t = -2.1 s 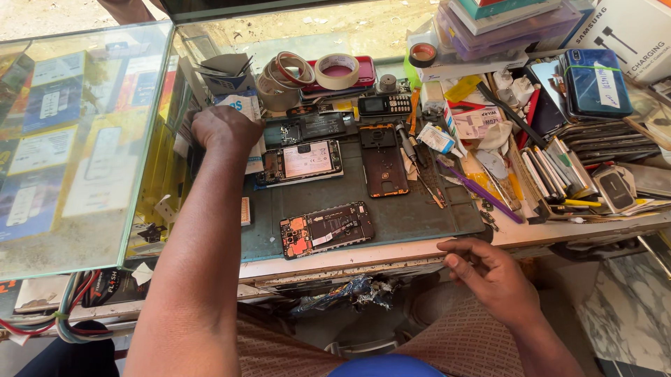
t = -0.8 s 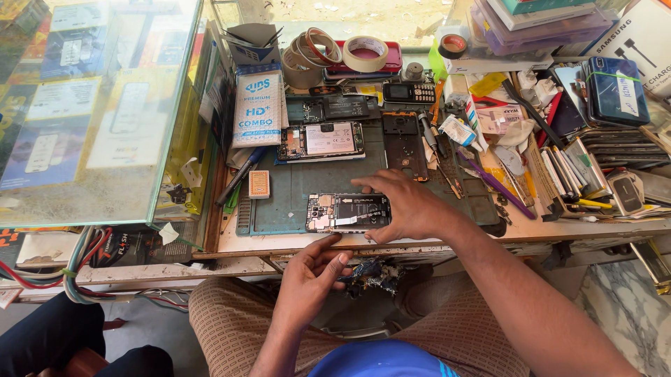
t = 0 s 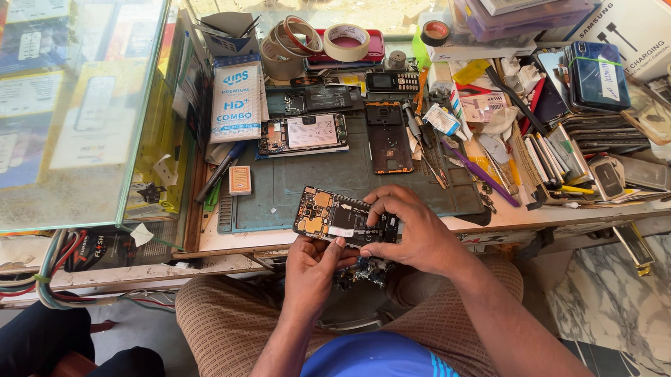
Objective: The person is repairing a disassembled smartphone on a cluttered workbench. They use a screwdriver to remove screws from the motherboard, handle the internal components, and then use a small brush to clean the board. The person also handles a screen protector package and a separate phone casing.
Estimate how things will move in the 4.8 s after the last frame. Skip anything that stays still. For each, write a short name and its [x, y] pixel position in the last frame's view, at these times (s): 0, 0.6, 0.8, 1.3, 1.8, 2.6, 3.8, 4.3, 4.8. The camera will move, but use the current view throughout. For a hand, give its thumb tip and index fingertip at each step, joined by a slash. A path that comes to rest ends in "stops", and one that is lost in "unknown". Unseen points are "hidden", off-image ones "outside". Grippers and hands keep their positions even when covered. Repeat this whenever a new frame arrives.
opened black smartphone with exposed motherboard and flex cable: [346, 219] [336, 206] [334, 196] [328, 200] stops
small grey precision screwdriver: [414, 126] [414, 126] [414, 126] [414, 126] [414, 126] [414, 135] [386, 170] [403, 174] [404, 167]
left hand: [340, 237]/[340, 231] [327, 227]/[332, 223] [311, 230]/[321, 222] [319, 231]/[318, 215] [337, 222]/[324, 182] [331, 219]/[312, 179] [324, 227]/[302, 184] [339, 228]/[320, 182] [345, 218]/[326, 179]
right hand: [364, 256]/[377, 224] [362, 237]/[363, 180] [356, 223]/[355, 171] [377, 214]/[377, 171] [494, 145]/[497, 133] [408, 130]/[425, 113] [387, 175]/[385, 172] [401, 175]/[398, 174] [392, 182]/[412, 140]

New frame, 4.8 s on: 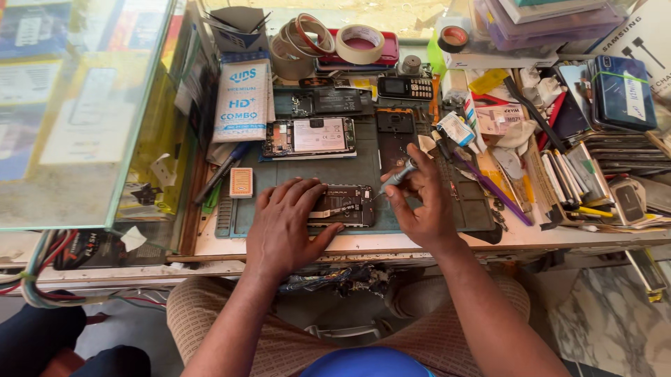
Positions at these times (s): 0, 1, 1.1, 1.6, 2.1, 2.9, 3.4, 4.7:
small grey precision screwdriver: [401, 175] [375, 200] stops
right hand: [388, 190]/[411, 145] [374, 211]/[382, 175] [372, 214]/[381, 177] [371, 213]/[385, 178] [368, 216]/[383, 184] [391, 206]/[376, 174] [383, 211]/[382, 174] [380, 217]/[378, 181]

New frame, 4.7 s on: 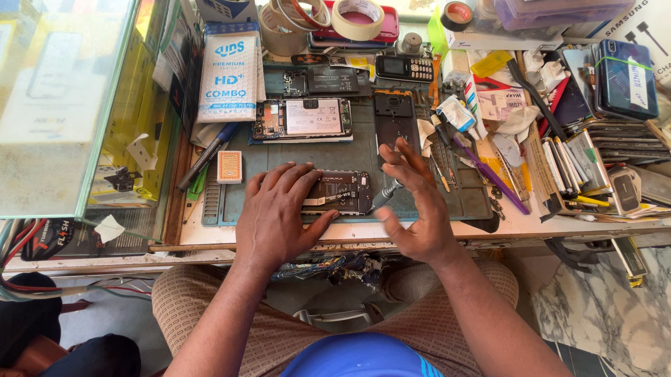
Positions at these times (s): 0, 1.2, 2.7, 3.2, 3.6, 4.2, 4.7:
small grey precision screwdriver: [386, 194] [407, 177] [443, 125] [390, 165] [388, 171] [384, 167] [384, 166]
right hand: [384, 209]/[386, 172] [395, 191]/[424, 136] [424, 135]/[445, 103] [377, 179]/[397, 136] [371, 184]/[391, 147] [399, 174]/[382, 137] [393, 173]/[378, 136]

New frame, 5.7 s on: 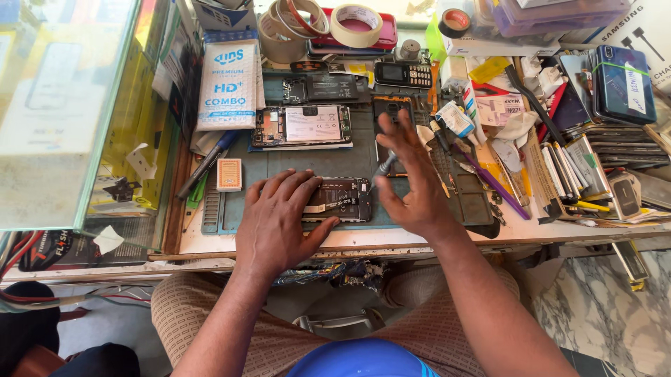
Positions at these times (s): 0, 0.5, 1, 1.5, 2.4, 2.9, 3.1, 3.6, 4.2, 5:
small grey precision screwdriver: [385, 168] [384, 170] [427, 143] [447, 117] [378, 170] [370, 176] [373, 168] [371, 170] [376, 165] [397, 153]
right hand: [383, 178]/[378, 139] [368, 184]/[383, 131] [405, 154]/[417, 121] [435, 118]/[443, 112] [365, 181]/[377, 138] [364, 187]/[357, 157] [368, 176]/[365, 139] [387, 177]/[363, 142] [371, 178]/[368, 142] [386, 167]/[411, 111]

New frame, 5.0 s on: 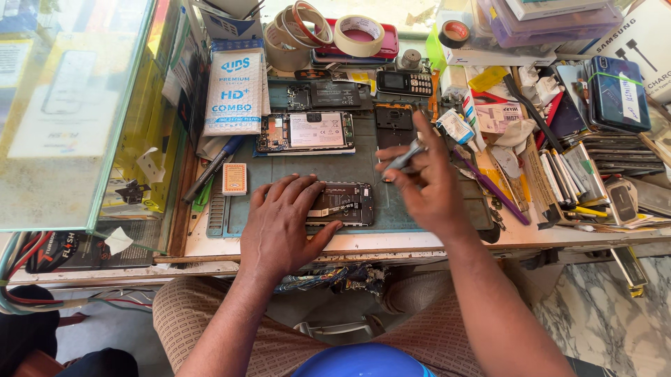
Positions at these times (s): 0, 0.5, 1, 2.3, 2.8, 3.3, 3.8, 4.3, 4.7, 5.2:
small grey precision screwdriver: [403, 159] [446, 121] [406, 152] [390, 168] [383, 165] [384, 161] [385, 163] [386, 164] [387, 164] [401, 152]
right hand: [392, 173]/[416, 119] [433, 124]/[443, 118] [394, 165]/[424, 121] [369, 174]/[392, 141] [375, 179]/[375, 138] [387, 164]/[378, 131] [400, 171]/[378, 135] [400, 170]/[379, 137] [398, 173]/[383, 132] [394, 164]/[422, 112]

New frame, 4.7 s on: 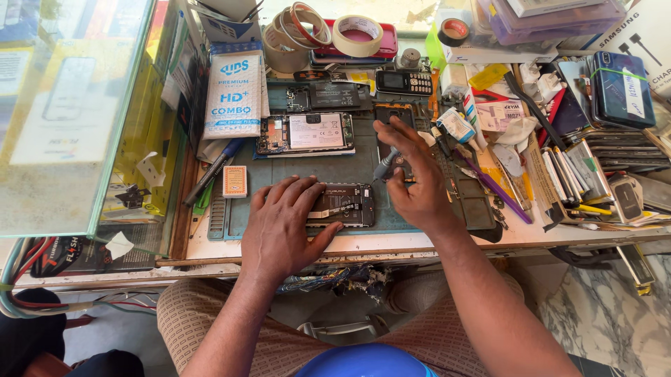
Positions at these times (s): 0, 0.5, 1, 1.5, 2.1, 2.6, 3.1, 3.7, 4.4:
small grey precision screwdriver: [386, 164] [400, 153] [445, 119] [390, 149] [377, 159] [378, 164] [368, 169] [381, 158] [377, 164]
right hand: [397, 173]/[381, 133] [393, 164]/[420, 112] [433, 121]/[440, 116] [378, 165]/[402, 117] [363, 173]/[374, 130] [356, 178]/[373, 137] [354, 186]/[358, 146] [374, 169]/[373, 133] [392, 169]/[375, 128]

